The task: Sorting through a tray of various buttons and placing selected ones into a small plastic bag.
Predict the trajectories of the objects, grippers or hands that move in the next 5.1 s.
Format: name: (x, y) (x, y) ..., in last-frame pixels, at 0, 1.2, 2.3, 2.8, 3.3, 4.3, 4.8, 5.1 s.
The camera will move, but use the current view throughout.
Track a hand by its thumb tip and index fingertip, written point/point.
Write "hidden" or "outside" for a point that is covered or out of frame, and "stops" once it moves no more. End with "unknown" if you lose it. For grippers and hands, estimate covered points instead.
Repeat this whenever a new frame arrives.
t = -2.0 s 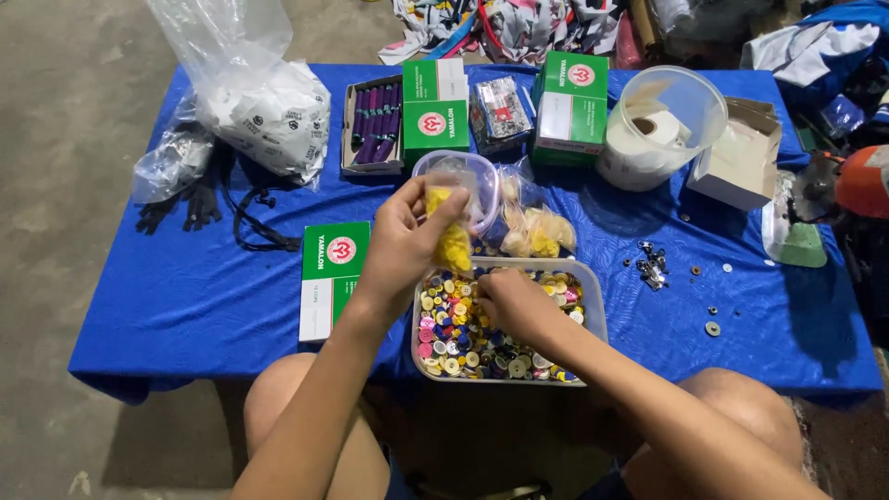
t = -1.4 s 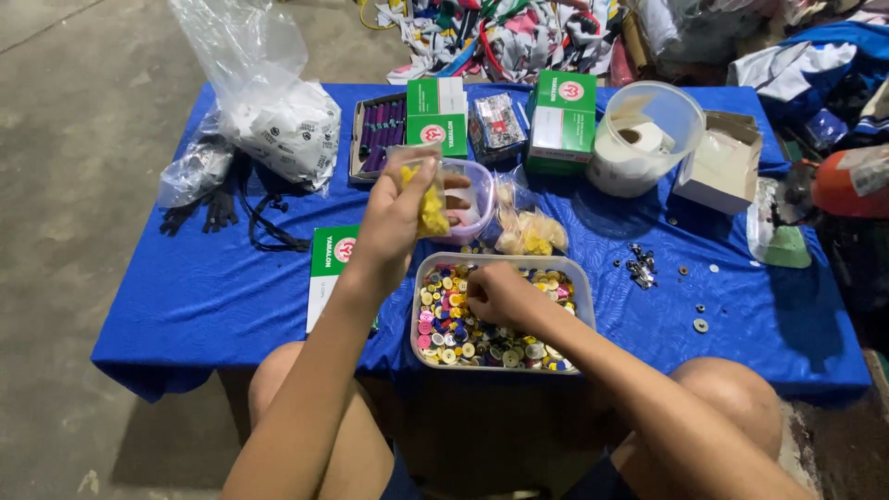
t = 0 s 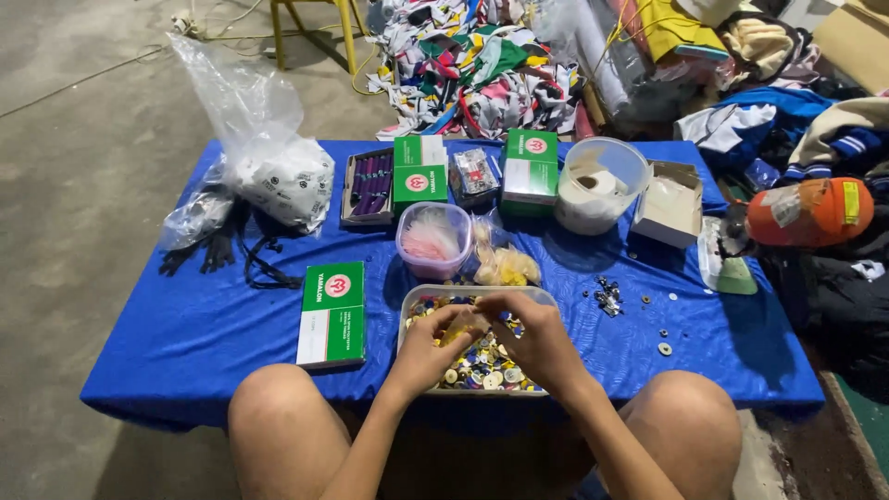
small clear plastic bag of yellow buttons: (460, 328) (422, 319) (449, 327) (451, 331) (432, 317) stops
left hand: (472, 335)/(478, 307) (423, 297)/(430, 290) (461, 338)/(455, 311) (463, 340)/(461, 313) (438, 305)/(441, 292) (427, 303)/(436, 289) (437, 306)/(442, 293) (425, 308)/(436, 294)
right hand: (489, 324)/(472, 304) (449, 328)/(447, 327) (479, 310)/(476, 302) (476, 318)/(466, 305) (490, 317)/(477, 305) (448, 343)/(449, 337) (468, 321)/(466, 323) (467, 333)/(455, 320)

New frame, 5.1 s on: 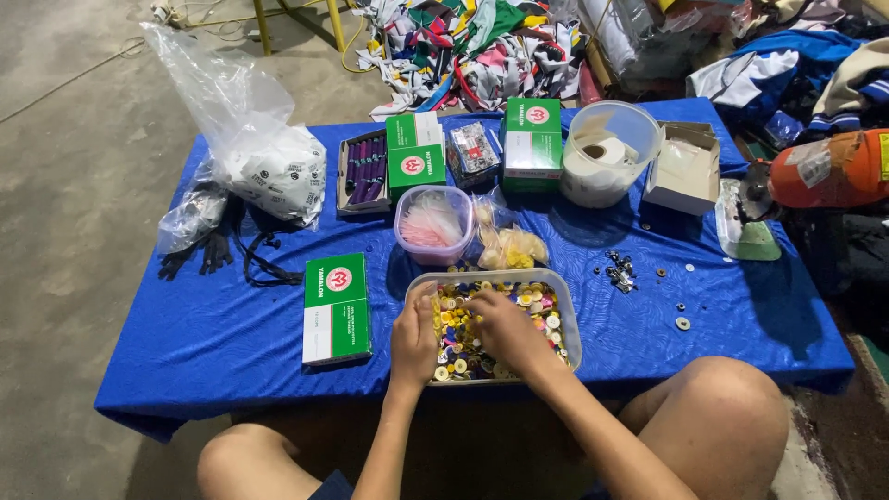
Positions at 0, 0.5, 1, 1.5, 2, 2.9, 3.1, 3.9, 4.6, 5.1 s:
small clear plastic bag of yellow buttons: (429, 308) (429, 310) (443, 320) (444, 319) (440, 322) (445, 325) (445, 327) (426, 320) stops
left hand: (425, 301)/(437, 285) (421, 295)/(434, 282) (465, 322)/(455, 290) (466, 322)/(456, 292) (459, 317)/(456, 296) (461, 328)/(460, 302) (463, 327)/(462, 305) (422, 299)/(441, 296) (409, 299)/(428, 290) (407, 300)/(425, 291)
right hand: (472, 322)/(459, 309) (456, 325)/(455, 325) (468, 318)/(460, 310) (464, 318)/(461, 307) (466, 320)/(467, 309) (469, 303)/(466, 296) (459, 321)/(449, 314) (457, 338)/(453, 326) (443, 323)/(445, 317) (444, 328)/(441, 315)

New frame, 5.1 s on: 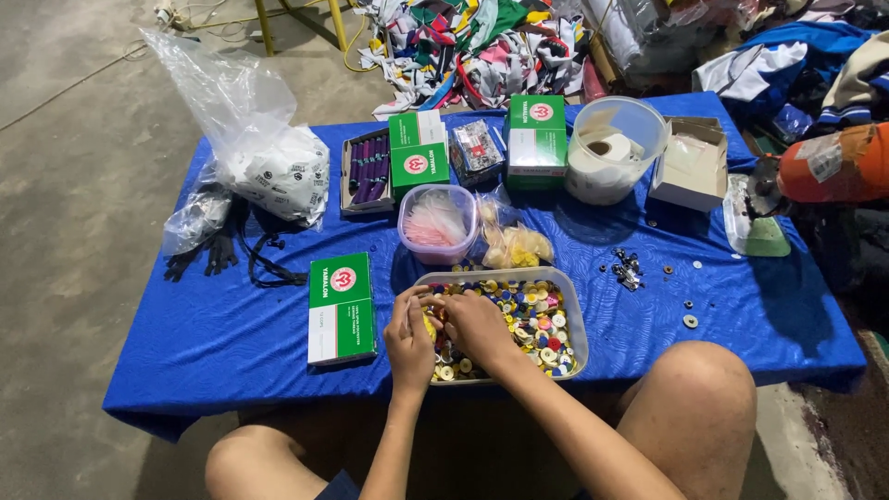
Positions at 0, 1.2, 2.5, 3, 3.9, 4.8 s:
small clear plastic bag of yellow buttons: (429, 324) (448, 325) (436, 317) (420, 316) (415, 312) (446, 326)
left hand: (411, 299)/(429, 290) (462, 323)/(460, 306) (450, 303)/(457, 309) (434, 301)/(435, 312) (429, 294)/(428, 305) (467, 318)/(462, 308)
right hand: (448, 327)/(445, 314) (467, 323)/(465, 314) (489, 311)/(480, 296) (482, 320)/(478, 310) (449, 316)/(446, 312) (466, 307)/(465, 299)

